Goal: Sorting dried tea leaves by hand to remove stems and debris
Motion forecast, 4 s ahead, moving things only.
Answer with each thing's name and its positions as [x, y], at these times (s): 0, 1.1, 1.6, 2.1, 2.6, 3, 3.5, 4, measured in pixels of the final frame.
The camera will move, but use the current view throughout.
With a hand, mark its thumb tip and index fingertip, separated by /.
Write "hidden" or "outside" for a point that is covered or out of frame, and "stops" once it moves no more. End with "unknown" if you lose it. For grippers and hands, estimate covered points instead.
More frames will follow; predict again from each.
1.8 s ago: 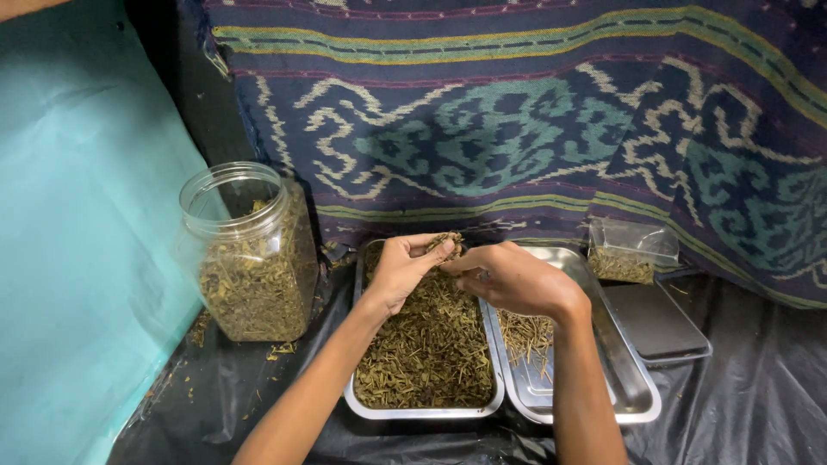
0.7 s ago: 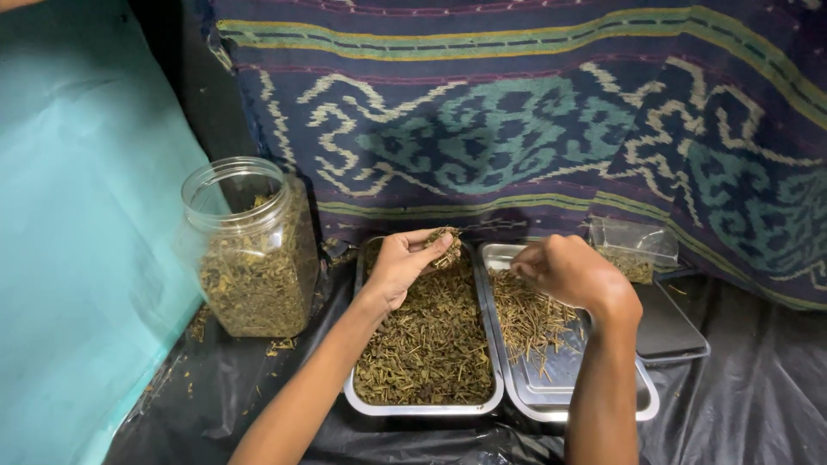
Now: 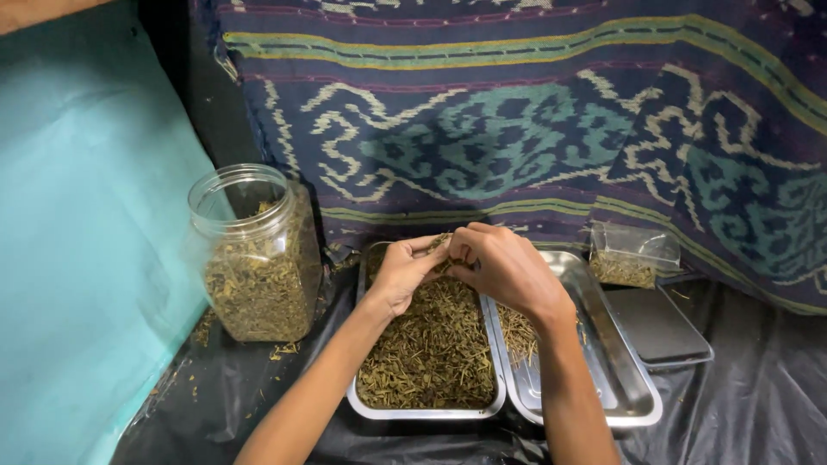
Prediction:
handful of dried tea leaves: [442, 249] [440, 247] [441, 247] [445, 250] [449, 251] [458, 261] [456, 259] [444, 261]
left hand: [457, 242]/[451, 233] [444, 232]/[442, 230] [439, 236]/[441, 235] [441, 233]/[443, 232] [447, 236]/[450, 233] [455, 245]/[458, 243] [457, 241]/[463, 240] [448, 238]/[453, 236]
right hand: [458, 276]/[456, 258] [454, 260]/[452, 258] [467, 252]/[466, 253] [489, 253]/[488, 250] [542, 258]/[527, 252] [478, 248]/[476, 248] [511, 238]/[509, 241] [450, 272]/[440, 259]

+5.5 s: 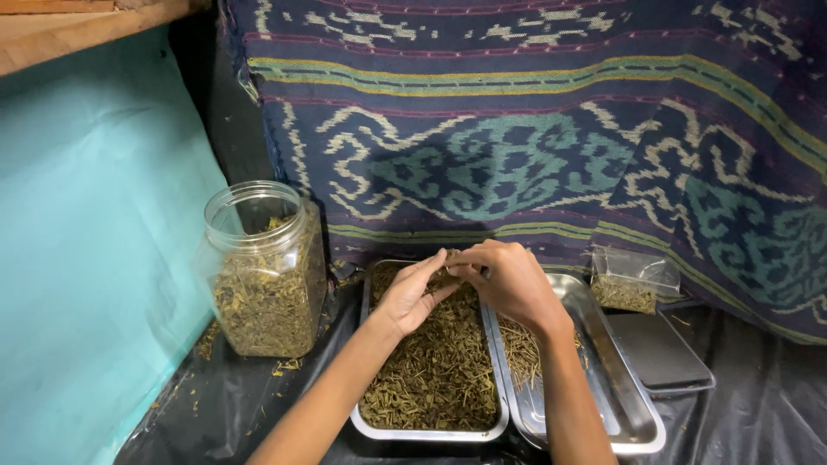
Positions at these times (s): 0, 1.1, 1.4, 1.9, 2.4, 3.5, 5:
handful of dried tea leaves: [447, 270] [451, 274] [445, 279] [441, 280] [441, 279] [435, 287] [435, 295]
left hand: [446, 247]/[456, 251] [447, 254]/[455, 256] [449, 254]/[457, 257] [443, 256]/[452, 265] [435, 255]/[451, 260] [428, 254]/[456, 254] [415, 250]/[458, 252]
right hand: [461, 271]/[448, 267] [453, 283]/[459, 273] [457, 276]/[463, 273] [452, 281]/[455, 277] [503, 254]/[496, 251] [530, 293]/[517, 290] [449, 284]/[434, 272]

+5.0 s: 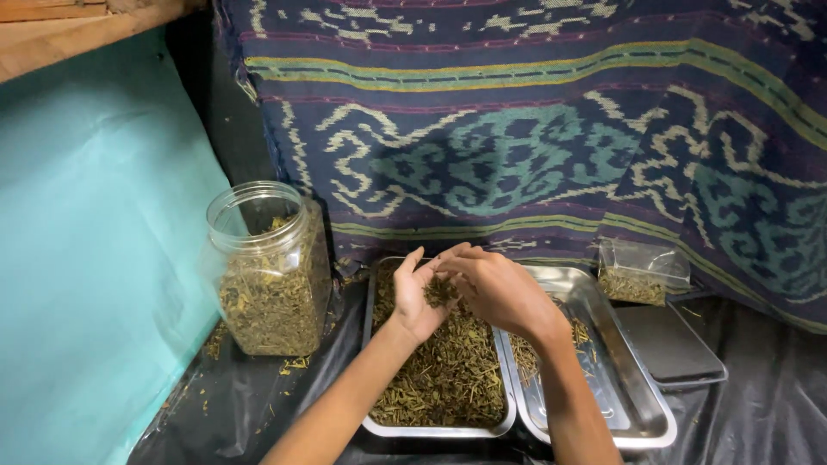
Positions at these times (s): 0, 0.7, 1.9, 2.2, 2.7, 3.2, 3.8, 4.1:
left hand: [417, 247]/[461, 248] [417, 249]/[466, 249] [414, 253]/[468, 260] [415, 253]/[460, 265] [417, 248]/[469, 256] [415, 252]/[466, 256] [412, 243]/[473, 242] [407, 241]/[467, 236]
right hand: [452, 281]/[437, 269] [451, 286]/[441, 279] [457, 287]/[450, 286] [454, 286]/[451, 284] [530, 273]/[525, 274] [442, 304]/[436, 294] [497, 262]/[489, 260] [542, 276]/[533, 276]

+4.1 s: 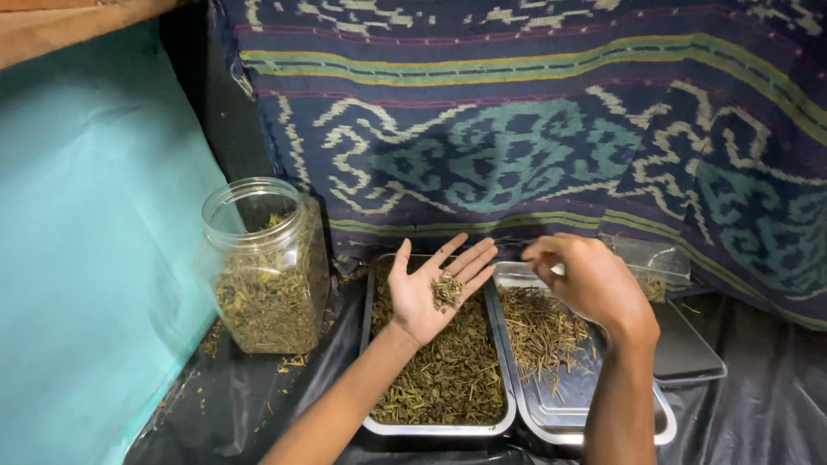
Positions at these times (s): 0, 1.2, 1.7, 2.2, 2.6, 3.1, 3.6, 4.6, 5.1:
handful of dried tea leaves: [446, 292] [445, 297] [442, 298] [444, 295] [444, 293] [441, 293] [424, 299] hidden hidden
left hand: [405, 239]/[466, 234] [405, 246]/[459, 240] [405, 242]/[460, 235] [404, 245]/[458, 239] [404, 242]/[461, 235] [403, 242]/[463, 238] [396, 254]/[431, 261] [288, 161]/[287, 207] [401, 266]/[406, 266]
right hand: [541, 275]/[532, 275] [460, 280]/[458, 280] [458, 296]/[453, 291] [461, 284]/[453, 285] [504, 264]/[497, 264] [539, 266]/[544, 270] [566, 267]/[555, 255] [547, 276]/[542, 267] [517, 282]/[509, 272]

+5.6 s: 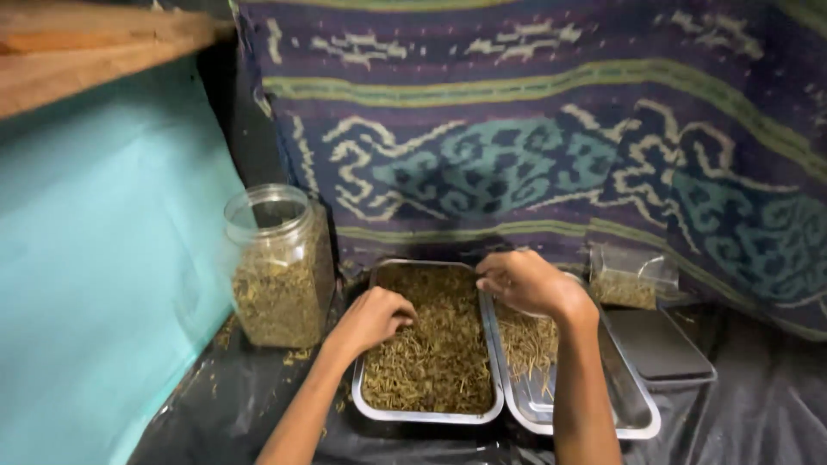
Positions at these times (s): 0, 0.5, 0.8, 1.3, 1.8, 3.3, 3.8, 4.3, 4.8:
left hand: [411, 324]/[418, 318] [412, 309]/[423, 286] [421, 296]/[425, 278] [428, 296]/[429, 279] [429, 298]/[430, 284] [411, 352]/[415, 340] [426, 317]/[428, 315] [434, 311]/[425, 296] [427, 332]/[428, 324]
right hand: [484, 286]/[481, 285] [463, 296]/[460, 288] [445, 300]/[443, 298] [436, 309]/[445, 311] [520, 295]/[518, 296] [441, 313]/[439, 312] [441, 310]/[444, 311] [431, 301]/[435, 313] [474, 298]/[466, 297]

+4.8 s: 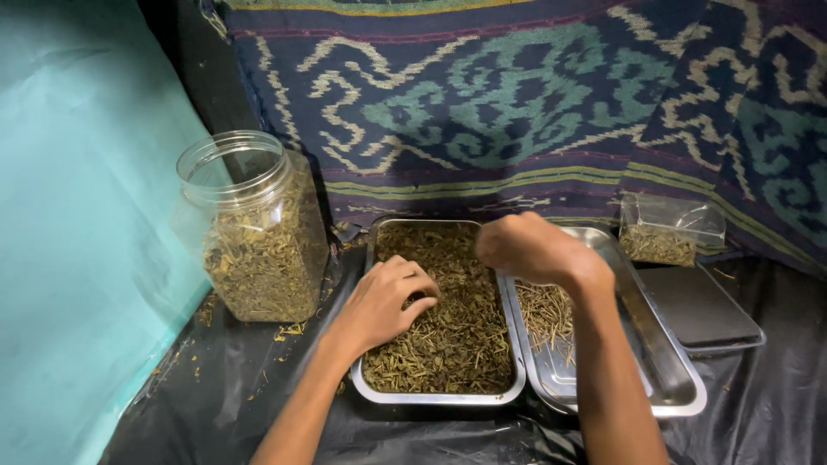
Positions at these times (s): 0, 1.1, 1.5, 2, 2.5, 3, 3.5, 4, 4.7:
left hand: [434, 302]/[435, 293] [438, 285]/[440, 283] [426, 274]/[429, 270] [412, 298]/[420, 289] [407, 318]/[421, 317] [414, 303]/[419, 306] [432, 277]/[431, 273] [430, 265]/[420, 254] [403, 263]/[410, 254]
right hand: [490, 263]/[479, 261] [456, 291]/[440, 288] [486, 280]/[478, 278] [489, 273]/[487, 264] [482, 276]/[479, 265] [480, 275]/[475, 260] [473, 279]/[461, 263] [449, 289]/[428, 284] [534, 267]/[525, 253]

